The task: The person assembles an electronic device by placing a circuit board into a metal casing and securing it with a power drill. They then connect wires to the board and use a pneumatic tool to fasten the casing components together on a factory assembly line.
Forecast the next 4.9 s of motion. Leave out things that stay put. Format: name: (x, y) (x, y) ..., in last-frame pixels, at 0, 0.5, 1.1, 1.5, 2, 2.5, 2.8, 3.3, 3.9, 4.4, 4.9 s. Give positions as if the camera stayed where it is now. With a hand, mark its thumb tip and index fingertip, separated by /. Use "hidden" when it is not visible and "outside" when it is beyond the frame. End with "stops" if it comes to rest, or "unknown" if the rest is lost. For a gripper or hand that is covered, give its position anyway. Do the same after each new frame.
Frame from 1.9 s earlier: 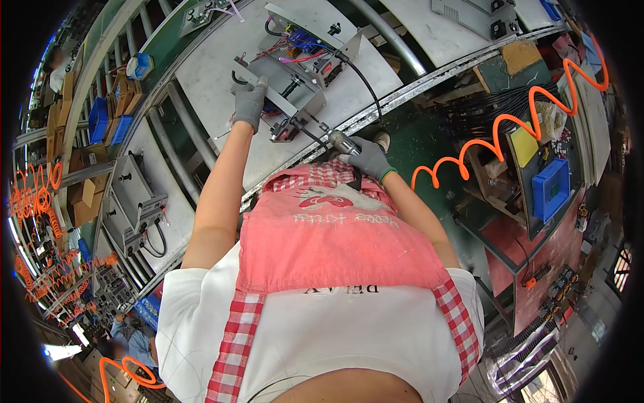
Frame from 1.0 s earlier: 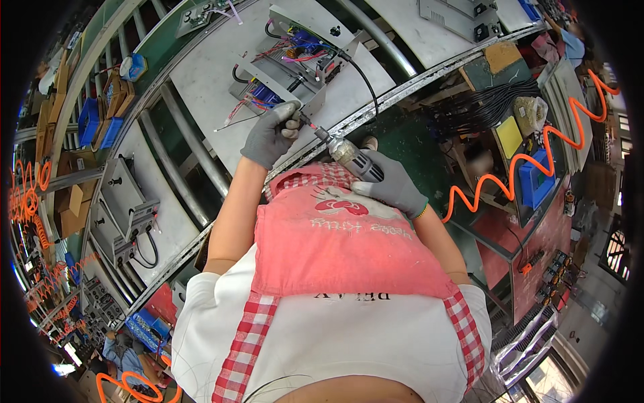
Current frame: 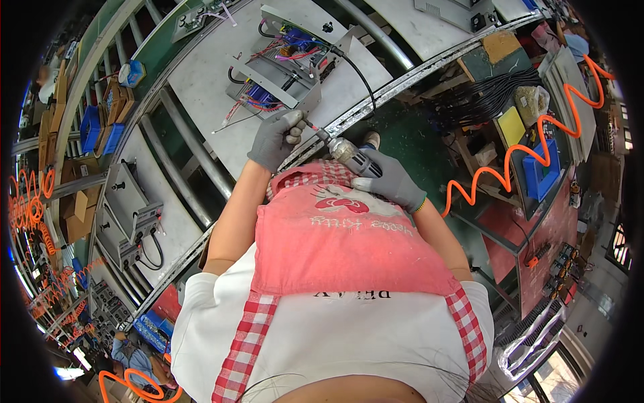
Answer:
silver pneumatic screwdriver: (351, 156) (349, 157) (346, 139) (347, 137) (343, 134) (382, 134) (393, 133) (394, 119) (360, 128) (319, 138) (325, 142)
grey metal casing with circuit board: (277, 84) (277, 84) (278, 85) (278, 84) (276, 83) (269, 95) (269, 96) (264, 125) (237, 80) stops
left hand: (296, 114)/(304, 114) (297, 118)/(302, 120) (298, 106)/(299, 100) (298, 108)/(299, 101) (299, 108)/(300, 100) (235, 117)/(244, 125) (256, 116)/(260, 120) (244, 152)/(252, 157) (261, 95)/(267, 100) (266, 105)/(276, 106) (277, 102)/(287, 104)
right hand: (357, 183)/(357, 157) (355, 183)/(354, 160) (347, 158)/(352, 141) (348, 157)/(352, 138) (347, 152)/(346, 135) (385, 144)/(383, 138) (396, 140)/(392, 139) (395, 125)/(392, 124) (361, 137)/(361, 127) (324, 151)/(327, 145) (324, 157)/(332, 153)

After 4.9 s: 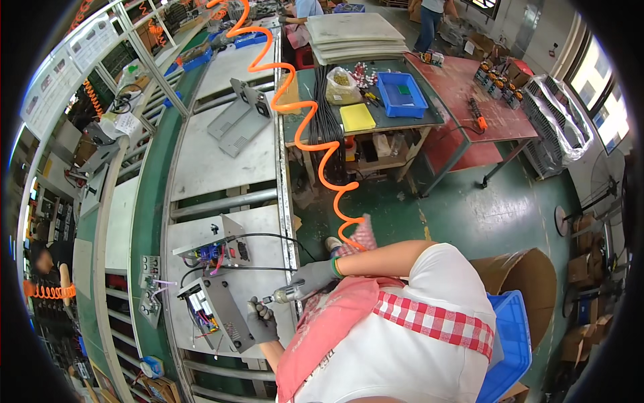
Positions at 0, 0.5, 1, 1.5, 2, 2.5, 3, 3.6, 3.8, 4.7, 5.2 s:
silver pneumatic screwdriver: (290, 292) (288, 299) (285, 311) (277, 322) (276, 323) (274, 325) (272, 318) (274, 310) (270, 304) (253, 291) (253, 293)
left hand: (246, 303)/(253, 298) (253, 315)/(259, 307) (258, 332)/(263, 324) (258, 353)/(262, 349) (259, 347)/(258, 346) (255, 348)/(255, 347) (247, 342)/(249, 336) (242, 325)/(246, 319) (239, 319)/(244, 314) (193, 298)/(194, 302) (193, 297)/(192, 300)
right hand: (299, 299)/(302, 291) (301, 299)/(294, 297) (292, 311)/(291, 305) (288, 330)/(283, 318) (285, 330)/(280, 319) (284, 331)/(284, 324) (284, 326)/(279, 314) (285, 318)/(281, 309) (282, 314)/(281, 306) (261, 300)/(259, 289) (260, 300)/(259, 296)

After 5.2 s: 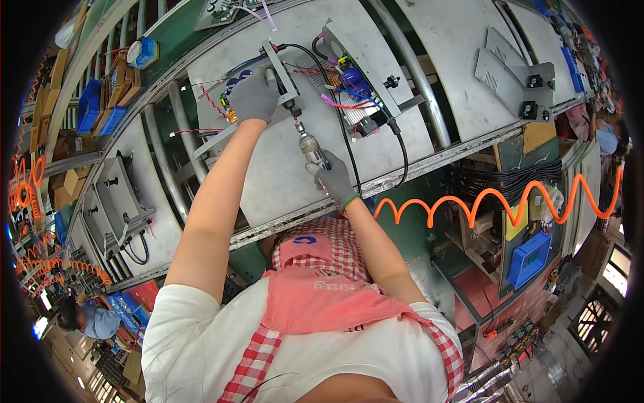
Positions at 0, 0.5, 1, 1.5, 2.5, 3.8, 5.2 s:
silver pneumatic screwdriver: (313, 152) (325, 157) (303, 201) (429, 193) (344, 168) (344, 158) (356, 215)
grey metal casing with circuit board: (250, 101) (249, 102) (231, 94) (211, 108) stops
grey metal casing with circuit board: (360, 86) (360, 86) (360, 86) (360, 86) (369, 104) (374, 119) (374, 119)
left hand: (270, 72)/(265, 70) (263, 70)/(258, 66) (227, 104)/(211, 98) (292, 87)/(290, 88) (342, 97)/(349, 105) (342, 193)/(345, 198) (308, 160)/(317, 164)
right hand: (309, 168)/(311, 158) (324, 167)/(324, 163) (305, 212)/(314, 204) (423, 192)/(420, 193) (354, 191)/(354, 173) (350, 169)/(349, 156) (356, 243)/(358, 224)

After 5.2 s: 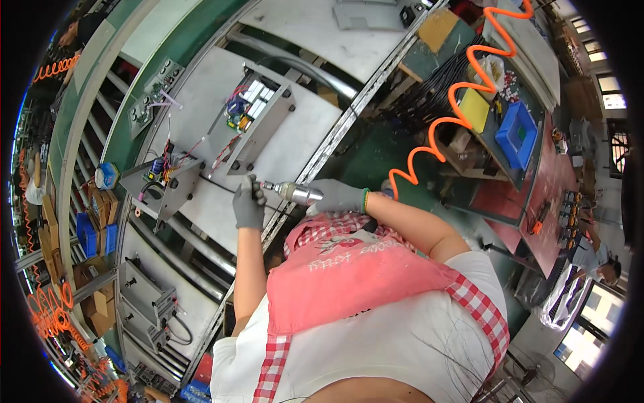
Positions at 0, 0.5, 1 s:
silver pneumatic screwdriver: (299, 193) (290, 184) (284, 188)
left hand: (244, 177)/(254, 177) (235, 171)/(239, 175) (241, 171)/(245, 176)
right hand: (311, 214)/(309, 200) (293, 200)/(301, 190) (283, 205)/(296, 201)

